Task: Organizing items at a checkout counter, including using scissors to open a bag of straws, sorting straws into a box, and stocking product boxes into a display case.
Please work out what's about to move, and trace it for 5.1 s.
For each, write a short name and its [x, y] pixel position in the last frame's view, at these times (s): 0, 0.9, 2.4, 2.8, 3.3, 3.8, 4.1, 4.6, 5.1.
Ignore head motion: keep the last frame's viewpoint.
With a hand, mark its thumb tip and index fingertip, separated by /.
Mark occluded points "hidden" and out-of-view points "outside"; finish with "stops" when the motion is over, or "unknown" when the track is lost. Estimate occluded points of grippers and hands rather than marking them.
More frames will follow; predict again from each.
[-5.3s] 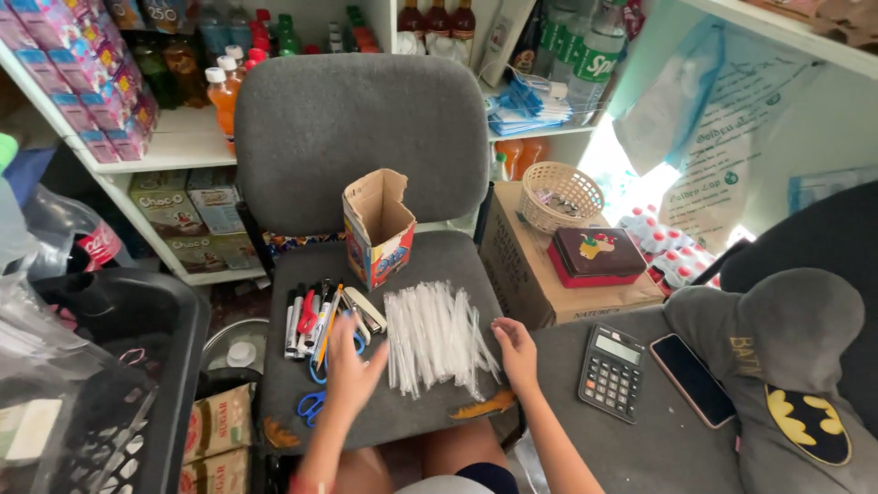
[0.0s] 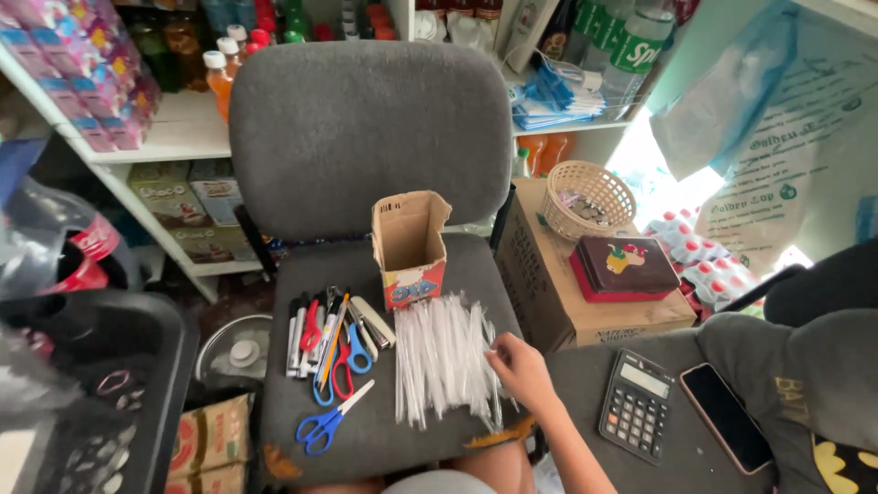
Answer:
bunch of clear plastic straws: hidden hidden [461, 282] [433, 274] [422, 282] [415, 282] [411, 281] [416, 287] [391, 271]
left hand: outside [428, 328]/[449, 351] [452, 303]/[451, 333] [450, 286]/[445, 305] [440, 286]/[447, 306] [432, 285]/[442, 305] [427, 286]/[438, 304] [433, 295]/[452, 291] [398, 259]/[414, 259]
right hand: [489, 352]/[495, 356] [426, 372]/[431, 371] [463, 264]/[491, 201] [470, 292]/[475, 249] [481, 358]/[493, 362] [475, 351]/[487, 354] [482, 340]/[484, 346] [478, 311]/[483, 316] [495, 334]/[502, 331]

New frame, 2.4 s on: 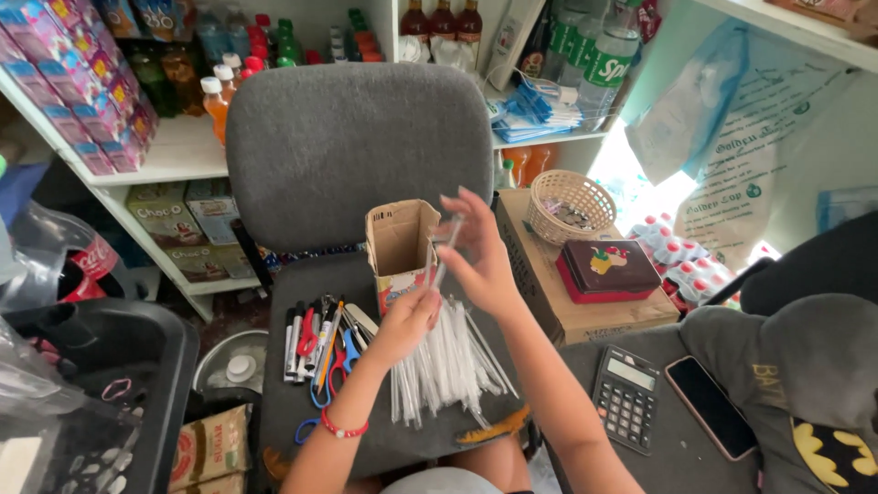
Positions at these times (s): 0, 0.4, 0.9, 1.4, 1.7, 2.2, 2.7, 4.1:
bunch of clear plastic straws: [440, 268] [416, 265] [406, 274] [401, 275] [397, 275] [401, 280] [376, 261] [402, 268]
left hand: [434, 291]/[434, 319] [433, 276]/[428, 293] [423, 278]/[431, 296] [416, 277]/[426, 295] [412, 278]/[422, 295] [417, 286]/[435, 283] [383, 250]/[398, 250] [415, 269]/[425, 278]
right hand: [439, 247]/[462, 190] [448, 275]/[451, 236] [467, 352]/[479, 356] [461, 344]/[472, 348] [467, 334]/[469, 341] [459, 299]/[464, 304] [478, 326]/[485, 324] [481, 344]/[489, 345]

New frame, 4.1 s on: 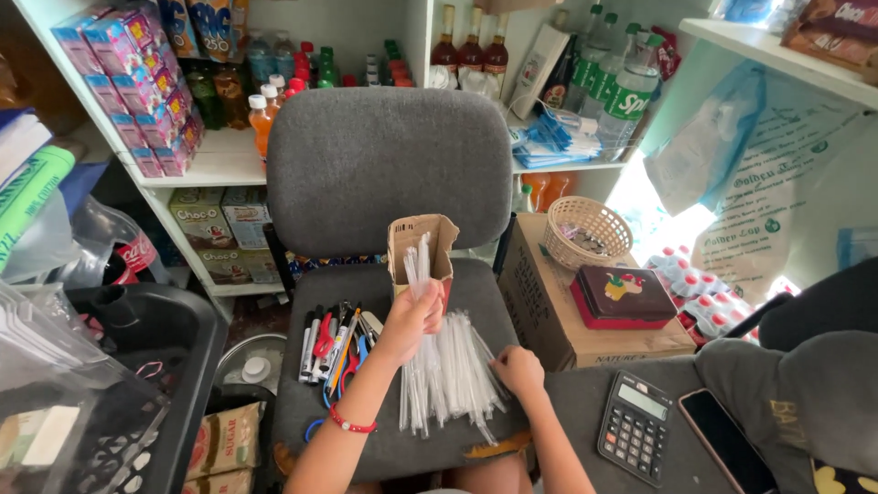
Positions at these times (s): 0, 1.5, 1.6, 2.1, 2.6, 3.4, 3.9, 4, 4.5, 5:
bunch of clear plastic straws: [421, 280] [413, 285] [419, 286] [412, 289] [409, 264] [456, 291] [387, 272] [408, 269] [388, 278] [430, 286]
left hand: [433, 282]/[443, 292] [430, 284]/[443, 285] [444, 287]/[449, 287] [432, 281]/[439, 289] [423, 246]/[431, 269] [474, 301]/[470, 302] [388, 252]/[409, 276] [428, 270]/[433, 261] [390, 259]/[409, 275] [461, 290]/[457, 287]
right hand: [493, 363]/[500, 364] [505, 335]/[507, 338] [495, 328]/[496, 330] [442, 336]/[449, 331] [487, 350]/[495, 354] [473, 296]/[461, 319] [493, 290]/[474, 295] [485, 290]/[464, 283] [486, 332]/[494, 328] [466, 302]/[469, 298]

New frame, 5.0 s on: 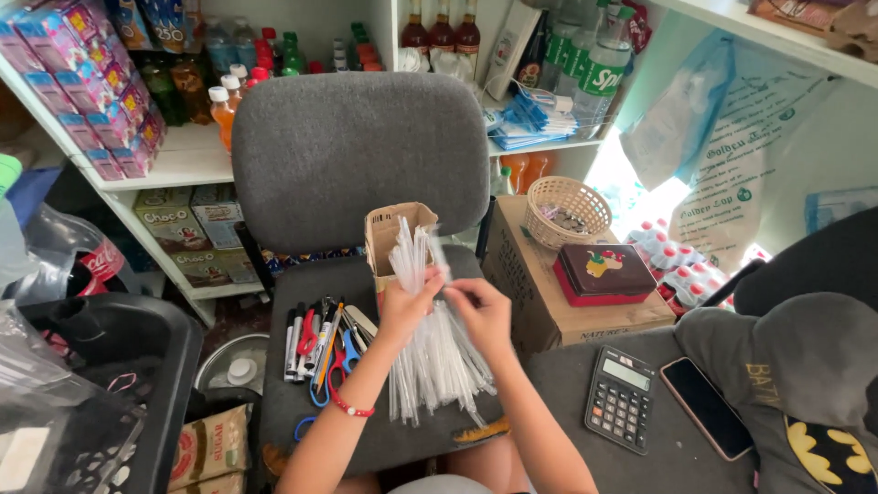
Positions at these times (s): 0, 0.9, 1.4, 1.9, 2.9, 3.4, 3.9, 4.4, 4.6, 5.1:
bunch of clear plastic straws: [410, 274] [388, 273] [376, 278] [384, 275] [381, 280] [397, 286] [374, 280] [396, 285] [412, 287] [408, 291]
left hand: [441, 276]/[437, 273] [423, 271]/[419, 264] [390, 260]/[400, 276] [407, 271]/[409, 272] [404, 274]/[410, 278] [423, 279]/[419, 285] [393, 262]/[400, 281] [422, 282]/[418, 293] [441, 291]/[437, 295] [431, 286]/[437, 287]
right hand: [446, 288]/[450, 284] [463, 299]/[457, 299] [470, 338]/[476, 336] [486, 325]/[490, 328] [453, 344]/[459, 344] [469, 293]/[466, 294] [458, 344]/[470, 346] [457, 309]/[462, 314] [429, 311]/[436, 311] [458, 341]/[465, 342]

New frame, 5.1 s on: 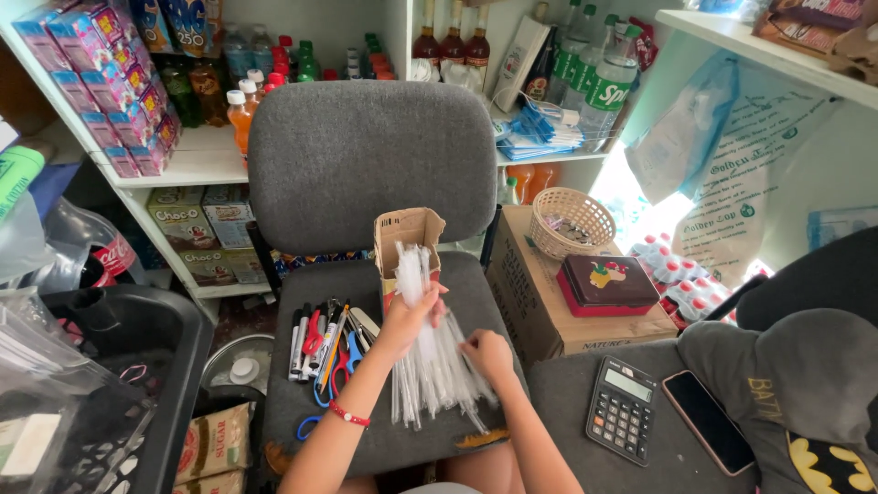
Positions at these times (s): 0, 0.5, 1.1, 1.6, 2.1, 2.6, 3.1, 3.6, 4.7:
bunch of clear plastic straws: [416, 294] [422, 292] [375, 282] [396, 286] [391, 327] [335, 357] [326, 345] [361, 319] [379, 298]
left hand: [438, 290]/[443, 291] [452, 295]/[451, 292] [384, 260]/[400, 273] [424, 279]/[428, 278] [422, 321]/[413, 334] [379, 364]/[367, 368] [329, 313]/[338, 343] [378, 297]/[379, 309] [393, 279]/[399, 294]
right hand: [461, 346]/[468, 347] [443, 302]/[442, 308] [467, 295]/[466, 301] [410, 329]/[433, 296] [384, 369]/[389, 325] [308, 386]/[316, 358] [451, 341]/[458, 342] [457, 324]/[462, 335] [475, 343]/[478, 345]

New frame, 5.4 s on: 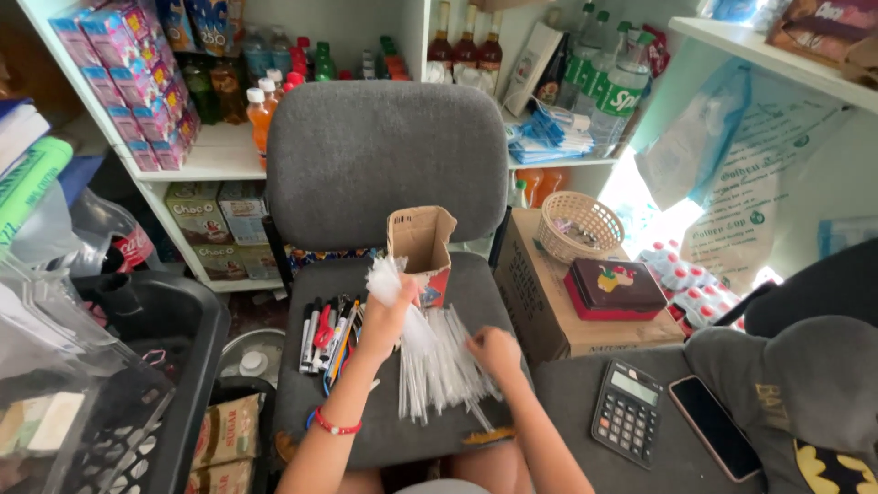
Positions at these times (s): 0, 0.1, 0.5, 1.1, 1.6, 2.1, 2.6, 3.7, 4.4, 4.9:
bunch of clear plastic straws: [397, 302] [400, 299] [397, 297] [395, 292] [412, 296] [396, 293] [391, 296] [394, 295] [420, 299] [392, 300]
left hand: [414, 280]/[414, 306] [420, 279]/[421, 305] [421, 286]/[425, 296] [409, 268]/[411, 267] [451, 294]/[444, 277] [416, 272]/[419, 294] [410, 281]/[411, 302] [413, 281]/[416, 292] [450, 299]/[444, 297] [412, 289]/[415, 301]
right hand: [469, 343]/[476, 344] [465, 354]/[472, 354] [482, 326]/[482, 329] [463, 355]/[472, 355] [468, 321]/[465, 321] [473, 346]/[480, 343] [491, 321]/[492, 324] [480, 344]/[484, 348] [441, 321]/[443, 326] [463, 303]/[474, 306]

